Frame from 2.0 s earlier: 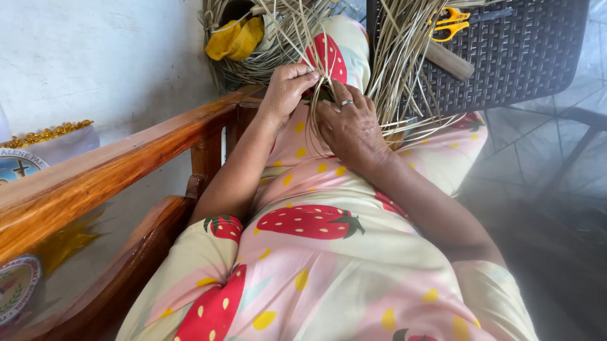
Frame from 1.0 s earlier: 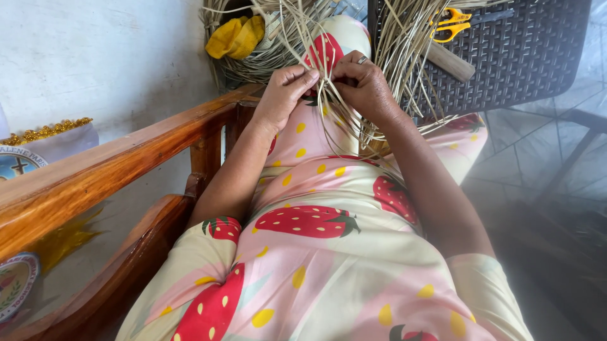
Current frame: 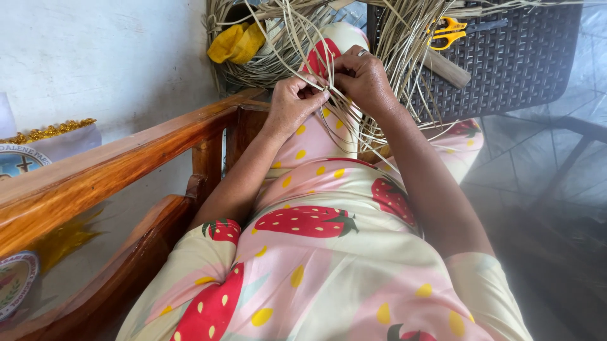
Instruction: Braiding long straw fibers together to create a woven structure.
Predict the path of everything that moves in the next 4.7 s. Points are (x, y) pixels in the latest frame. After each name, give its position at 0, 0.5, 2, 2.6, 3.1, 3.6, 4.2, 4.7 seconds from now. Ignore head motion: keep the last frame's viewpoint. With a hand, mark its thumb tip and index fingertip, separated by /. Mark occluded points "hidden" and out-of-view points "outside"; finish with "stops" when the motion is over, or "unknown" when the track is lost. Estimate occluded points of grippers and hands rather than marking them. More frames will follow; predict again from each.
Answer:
braided bunch of straw strands: (330, 87) (329, 88) (334, 102) (336, 101) (321, 85) (319, 80) (325, 92) (321, 92)
left hand: (328, 93)/(328, 91) (327, 94)/(328, 91) (335, 93)/(319, 107) (334, 94)/(317, 108) (329, 101)/(327, 97) (311, 83)/(314, 82) unknown
right hand: (330, 79)/(325, 72) (336, 76)/(326, 69) outside outside (321, 88)/(320, 76) (325, 89)/(326, 86) (326, 89)/(328, 91) (325, 88)/(328, 93)

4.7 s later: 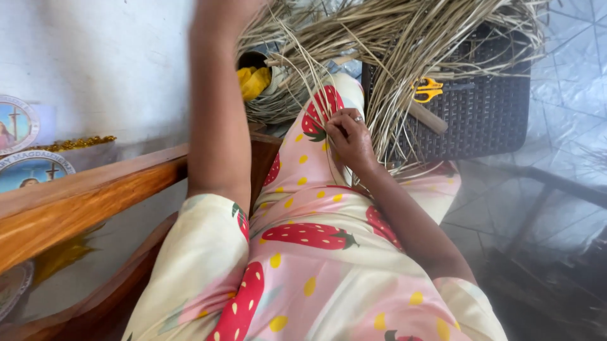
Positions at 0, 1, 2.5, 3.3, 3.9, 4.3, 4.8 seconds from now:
braided bunch of straw strands: (327, 128) (334, 138) (332, 135) (321, 146) (331, 150) stops
right hand: (329, 125)/(331, 129) (334, 142)/(350, 124) (329, 142)/(336, 151) (474, 243)/(474, 224) (335, 160)/(336, 160) (343, 157)/(342, 160) (335, 159)/(335, 167)

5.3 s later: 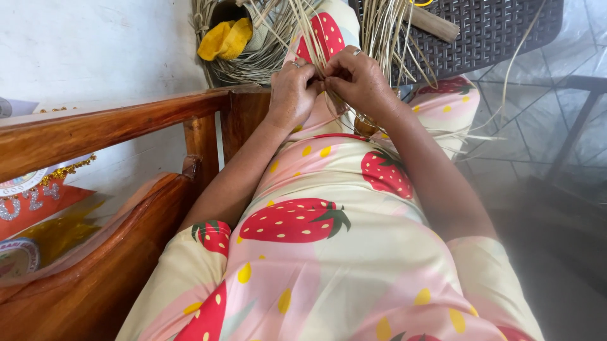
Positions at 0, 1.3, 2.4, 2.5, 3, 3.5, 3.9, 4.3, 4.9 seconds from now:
left hand: (325, 84)/(316, 84) (211, 3)/(202, 0) outside (327, 50)/(327, 50) (315, 31)/(316, 32) outside (312, 74)/(319, 79) (322, 82)/(318, 87) (329, 82)/(327, 79)
right hand: (330, 82)/(328, 76) (335, 78)/(330, 79) (332, 78)/(333, 78) (330, 79)/(332, 77) (332, 79)/(336, 77) (330, 81)/(332, 76) (331, 89)/(340, 72) (336, 77)/(331, 65) (335, 102)/(337, 97)

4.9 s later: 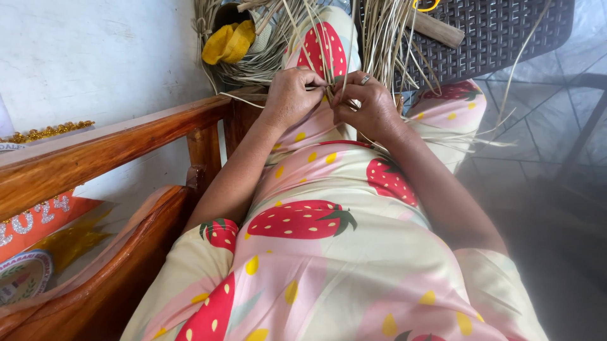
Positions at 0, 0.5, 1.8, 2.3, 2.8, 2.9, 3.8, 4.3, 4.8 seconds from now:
braided bunch of straw strands: (331, 87) (331, 87) (327, 84) (329, 81) (325, 79) (324, 81) (328, 74) (334, 74) (334, 74)
left hand: (328, 89)/(326, 86) (325, 88)/(325, 90) (324, 90)/(326, 86) (324, 79)/(320, 85) (321, 81)/(319, 78) (321, 83)/(318, 80) (326, 74)/(326, 73) (302, 49)/(303, 54) (328, 58)/(333, 53)
right hand: (334, 109)/(335, 105) (339, 93)/(345, 95) (333, 84)/(329, 86) (446, 27)/(429, 24) (336, 84)/(332, 78) (330, 94)/(329, 88) (331, 74)/(321, 95) (340, 74)/(336, 93) (336, 76)/(334, 95)

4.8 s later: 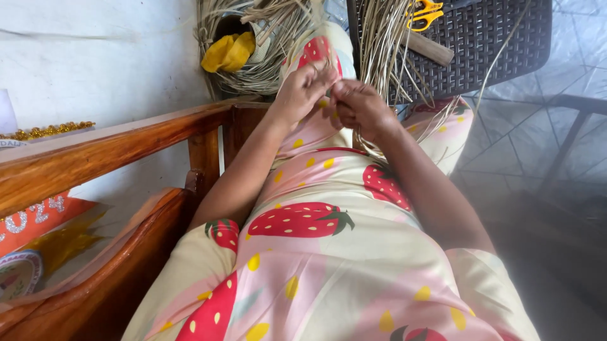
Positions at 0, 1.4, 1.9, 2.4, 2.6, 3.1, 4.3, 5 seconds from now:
braided bunch of straw strands: (334, 83) (311, 92) (315, 103) (344, 100) (372, 112) (374, 119) (346, 100) (369, 115)
left hand: (330, 68)/(333, 64) (307, 96)/(302, 94) (309, 106)/(306, 103) (348, 90)/(351, 86) (411, 126)/(422, 113) (395, 139)/(390, 139) (256, 10)/(263, 8) (393, 108)/(402, 104)
right hand: (336, 86)/(333, 103) (381, 140)/(384, 131) (420, 126)/(419, 118) (395, 117)/(399, 113) (402, 131)/(403, 127) (395, 145)/(395, 142) (424, 179)/(415, 178) (398, 122)/(394, 126)

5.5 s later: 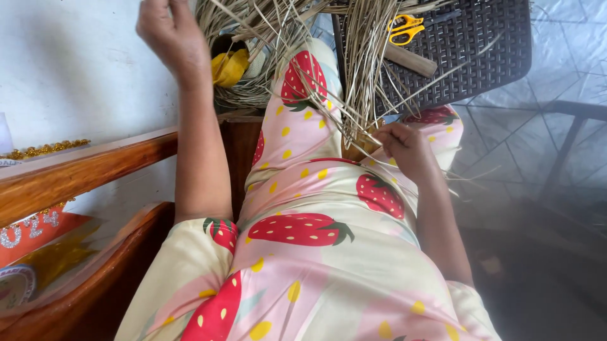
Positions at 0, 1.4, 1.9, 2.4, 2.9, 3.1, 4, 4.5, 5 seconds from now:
braided bunch of straw strands: (346, 126) (342, 98) (338, 106) (340, 92) (327, 97) (338, 100) (331, 99) (324, 88) (320, 90)
left hand: outside (335, 91)/(327, 101) (300, 67)/(301, 83) (263, 54)/(273, 61) (309, 64)/(313, 72) (259, 34)/(264, 42) (244, 37)/(253, 51) (323, 81)/(309, 76) (320, 94)/(315, 92)
right hand: (383, 135)/(375, 139) (356, 94)/(348, 93) (469, 83)/(462, 64) (350, 91)/(353, 94) (335, 103)/(336, 107) (348, 104)/(347, 108) (336, 95)/(335, 98) (327, 81)/(326, 77) (320, 91)/(320, 85)

